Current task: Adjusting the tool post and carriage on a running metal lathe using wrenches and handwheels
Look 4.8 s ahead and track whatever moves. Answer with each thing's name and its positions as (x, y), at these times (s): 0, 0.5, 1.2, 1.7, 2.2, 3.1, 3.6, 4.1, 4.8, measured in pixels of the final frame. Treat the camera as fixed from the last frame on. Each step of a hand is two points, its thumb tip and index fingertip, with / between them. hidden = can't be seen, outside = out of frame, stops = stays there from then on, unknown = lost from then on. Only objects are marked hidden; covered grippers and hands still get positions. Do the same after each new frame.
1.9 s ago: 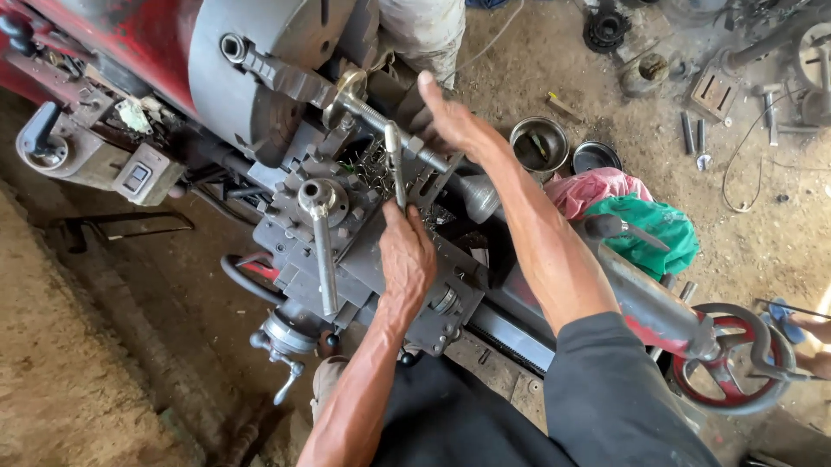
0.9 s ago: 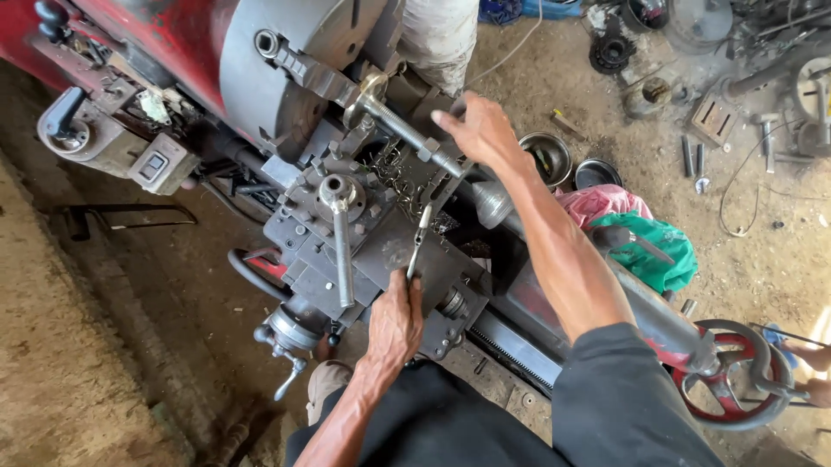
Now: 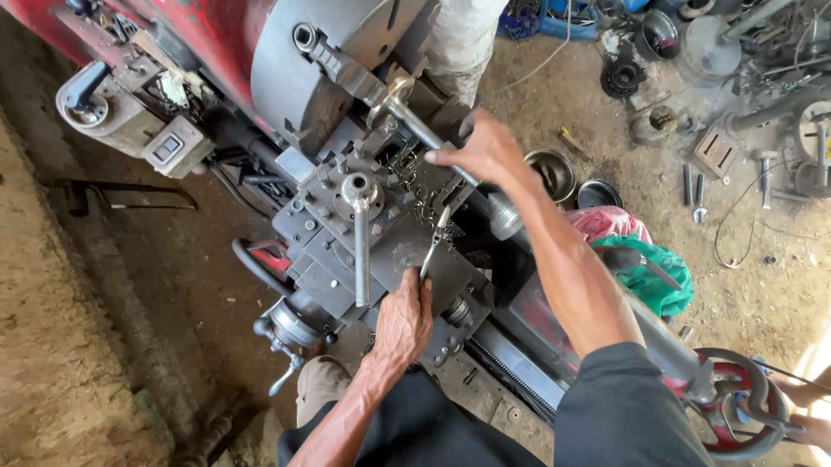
silver adjustable wrench: (431, 253) (426, 238) (430, 243) (408, 259) (400, 267) (401, 282) (401, 282) (401, 282) (445, 156)
steel hex nut: (448, 153) (435, 142) (437, 137) (445, 141) (432, 134) (427, 137) (427, 135) (425, 130) (431, 136)
left hand: (427, 281)/(422, 288) (433, 275)/(428, 278) (427, 285)/(419, 279) (410, 293)/(398, 282) (403, 300)/(382, 287) (316, 366)/(265, 327) (294, 363)/(267, 324) (320, 350)/(301, 332) (451, 201)/(453, 202)
right hand: (436, 146)/(467, 130) (483, 106)/(506, 100) (492, 107)/(504, 91) (437, 140)/(461, 122) (451, 129)/(470, 111) (425, 98)/(449, 80) (416, 147)/(439, 121) (420, 150)/(440, 127) (460, 96)/(443, 117)

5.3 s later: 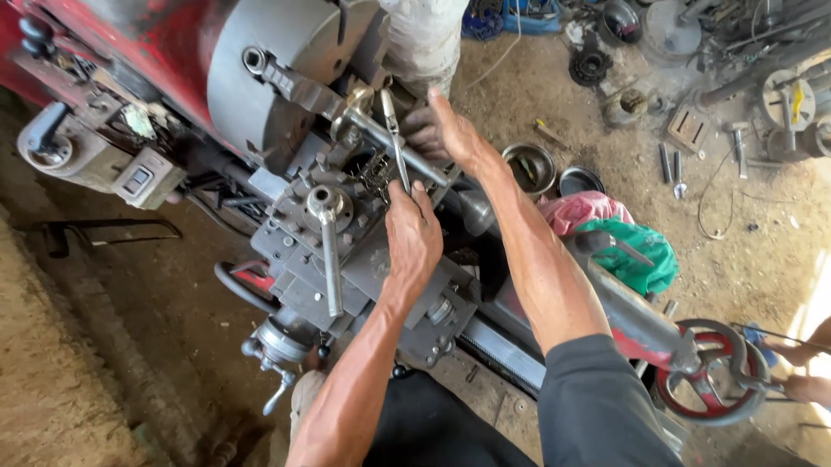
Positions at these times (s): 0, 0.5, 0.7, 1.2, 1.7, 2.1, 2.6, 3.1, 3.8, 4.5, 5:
silver adjustable wrench: (397, 149) (401, 138) (409, 164) (390, 168) (397, 163) (408, 215) (395, 293) (388, 300) stops
left hand: (417, 185)/(420, 204) (419, 183)/(421, 198) (418, 186)/(420, 201) (410, 192)/(415, 203) (417, 200)/(412, 198) (418, 247)/(417, 258) (390, 323)/(367, 305) (309, 348)/(294, 333) (237, 355)/(227, 344) (227, 341)/(218, 336) (228, 338)/(220, 335)
right hand: (434, 87)/(402, 126) (439, 77)/(401, 122) (438, 77)/(416, 94) (434, 73)/(398, 121) (421, 87)/(399, 115) (398, 140)/(398, 150) (405, 151)/(404, 151) (377, 160)/(400, 155) (380, 157)/(412, 128) (384, 143)/(410, 125) (387, 157)/(408, 152)

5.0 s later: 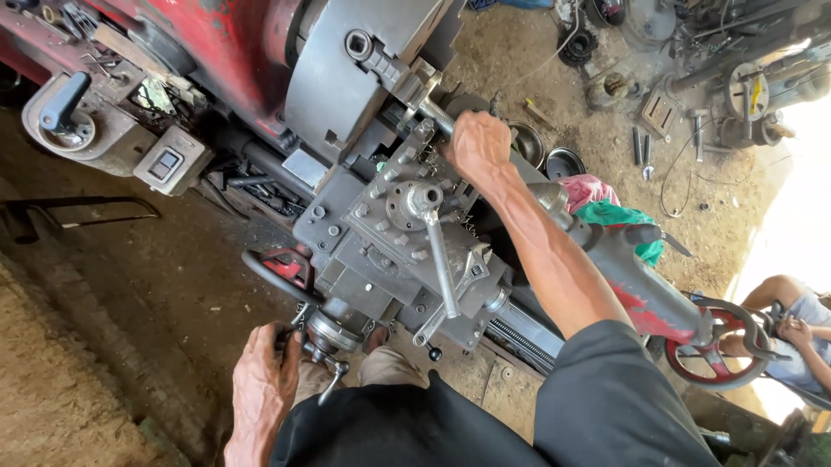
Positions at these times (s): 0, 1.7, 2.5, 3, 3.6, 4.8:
steel hex nut: hidden (465, 134) (478, 142) (473, 142) (479, 146) (494, 159)
left hand: (295, 336)/(284, 333) (297, 366)/(284, 363) (272, 370)/(263, 370) (265, 351)/(255, 353) (254, 328)/(240, 327) (249, 316)/(237, 313)
right hand: (443, 148)/(468, 144) (451, 154)/(470, 131) (529, 81)/(509, 132) (500, 94)/(491, 131) (489, 97)/(491, 138) (512, 109)/(513, 152)

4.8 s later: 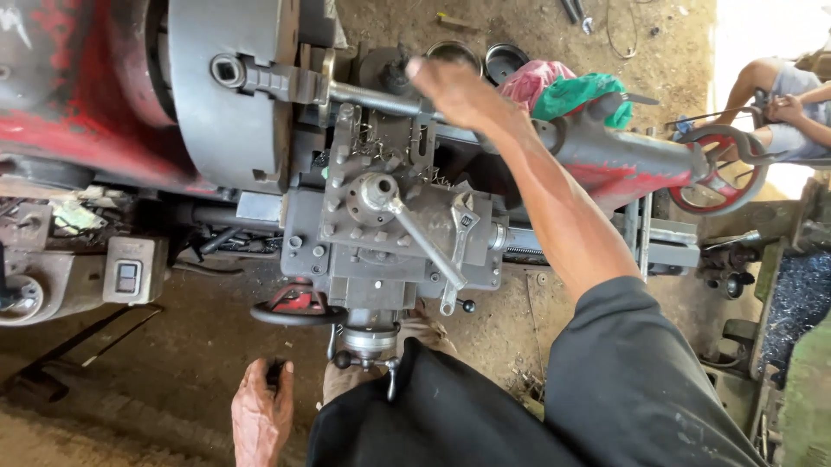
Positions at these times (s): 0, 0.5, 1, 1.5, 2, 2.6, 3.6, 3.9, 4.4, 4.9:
steel hex nut: (428, 109) (421, 109) (431, 108) (438, 112) (432, 109) (435, 104) (453, 108) (452, 114) (450, 113) hidden
left hand: (289, 366)/(277, 368) (317, 366)/(299, 369) (391, 353)/(380, 354) (432, 336)/(423, 336) (436, 327)/(427, 326) (428, 338)/(421, 335) (424, 104)/(437, 102) (447, 96)/(438, 104) (449, 108)/(429, 135) (427, 115)/(412, 135)
right hand: (419, 52)/(443, 93) (411, 121)/(426, 115) (414, 75)/(446, 103) (436, 49)/(444, 75) (432, 114)/(438, 90) (432, 121)/(434, 106) (459, 41)/(453, 64) (651, 71)/(632, 69) (800, 160)/(772, 172) (738, 169)/(728, 173)

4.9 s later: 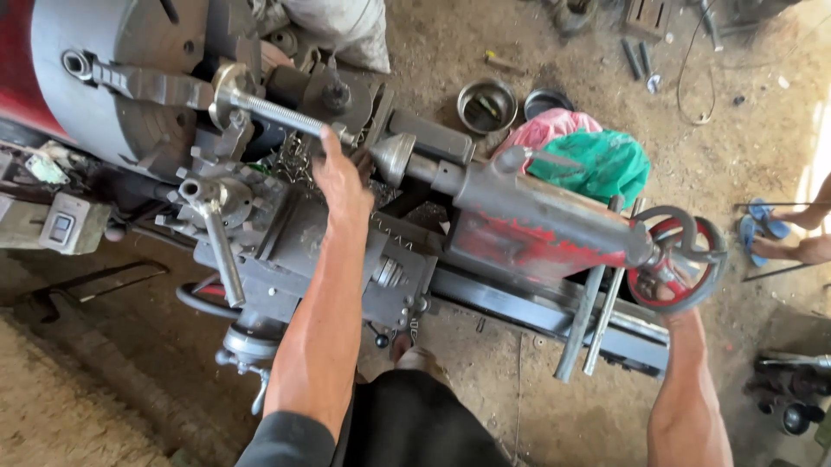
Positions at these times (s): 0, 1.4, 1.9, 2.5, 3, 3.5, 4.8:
left hand: (323, 133)/(332, 152) (355, 129)/(347, 139) (357, 138)/(358, 145) (356, 136)/(343, 154) (356, 131)/(364, 159) (367, 163)/(361, 173) (291, 314)/(284, 299)
right hand: (706, 262)/(695, 266) (721, 211)/(702, 208) (723, 239)/(697, 253) (675, 286)/(670, 288) (672, 290)/(670, 290) (682, 285)/(668, 302) (691, 233)/(690, 240)

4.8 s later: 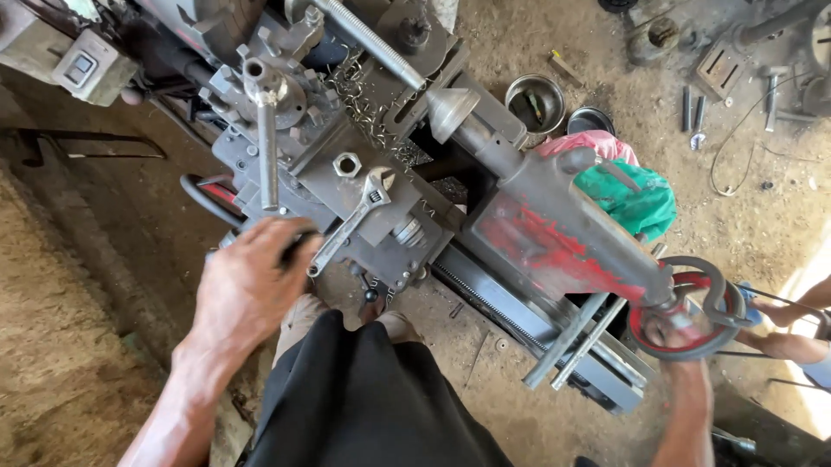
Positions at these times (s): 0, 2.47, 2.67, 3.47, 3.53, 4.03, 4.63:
red-spoked tailstock handwheel: (686, 309) (670, 324) stops
dark-rimmed carriage handwheel: (212, 198) (212, 198) (212, 198) (212, 198) (212, 198) (232, 205) (229, 203)
left hand: (317, 246)/(312, 229) (62, 148)/(59, 172) outside (96, 104)/(95, 88) (97, 107)/(92, 86) (249, 275)/(255, 249) (230, 243)/(220, 259)

